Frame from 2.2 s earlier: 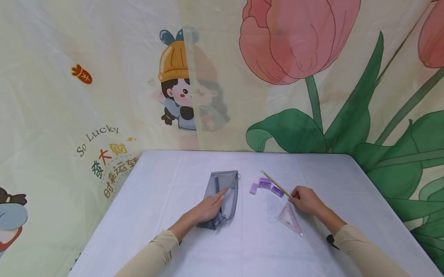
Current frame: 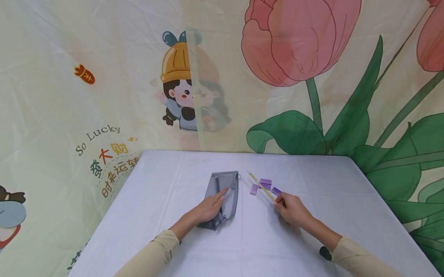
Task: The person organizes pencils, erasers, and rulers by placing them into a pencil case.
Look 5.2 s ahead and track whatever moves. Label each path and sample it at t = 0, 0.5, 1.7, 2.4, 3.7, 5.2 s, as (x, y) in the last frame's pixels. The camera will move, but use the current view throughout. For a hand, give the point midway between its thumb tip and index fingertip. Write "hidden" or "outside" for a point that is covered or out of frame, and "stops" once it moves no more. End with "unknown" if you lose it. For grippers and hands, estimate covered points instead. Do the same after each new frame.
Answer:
yellow pencil: (262, 188) (257, 194) (244, 194) (238, 196) (220, 197) (220, 198)
right hand: (274, 205) (269, 211) (252, 210) (243, 210) (223, 212) (250, 212)

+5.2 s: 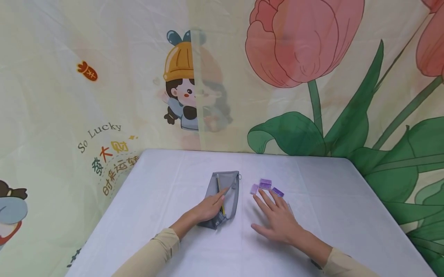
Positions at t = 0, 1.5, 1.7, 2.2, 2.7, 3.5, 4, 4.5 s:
right hand: (251, 211) (291, 194) unknown

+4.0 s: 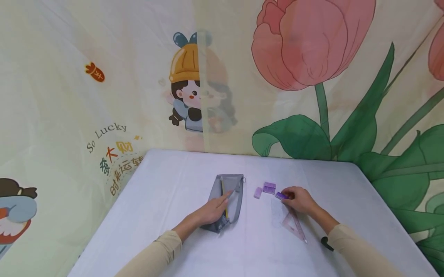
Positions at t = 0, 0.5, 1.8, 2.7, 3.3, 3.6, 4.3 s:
purple eraser: (282, 196) (275, 192) (240, 202) (232, 208) stops
right hand: (281, 199) (274, 196) (238, 205) (229, 214) (227, 215) (232, 208) (243, 202)

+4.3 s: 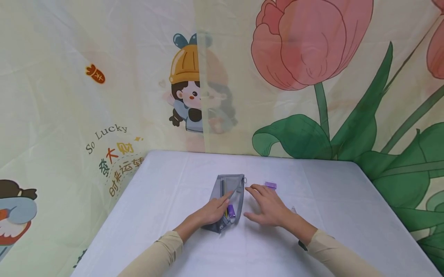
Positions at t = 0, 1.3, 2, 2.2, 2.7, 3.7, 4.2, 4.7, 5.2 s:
purple eraser: (271, 185) (271, 185) (271, 185) (271, 185) (271, 184) (274, 184) (267, 185) (251, 189) (240, 197)
right hand: (244, 201) (273, 192) (275, 182) (276, 180) (274, 183) (274, 186) (267, 187) (252, 193) (240, 200)

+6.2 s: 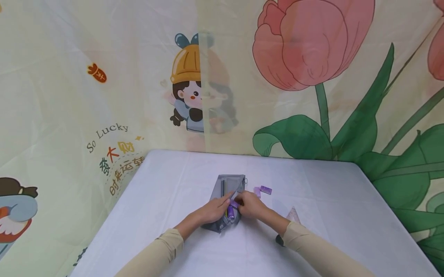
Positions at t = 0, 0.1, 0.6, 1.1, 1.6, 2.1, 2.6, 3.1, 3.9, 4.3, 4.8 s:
right hand: (234, 205) (234, 204) (239, 196) (252, 193) (263, 188) (271, 185) (272, 186) (266, 185) (264, 192) (267, 192) (258, 191)

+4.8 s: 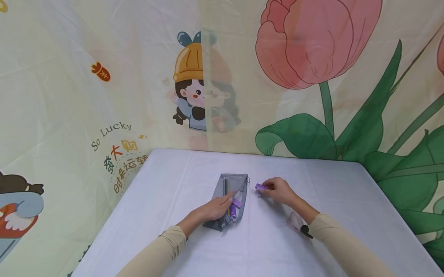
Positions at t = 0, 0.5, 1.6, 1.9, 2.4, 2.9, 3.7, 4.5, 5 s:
purple eraser: (262, 187) (249, 191) (239, 195) stops
right hand: (260, 190) (248, 194) (236, 196) (237, 196) (245, 192) (259, 188) (278, 184) (264, 188) (259, 191)

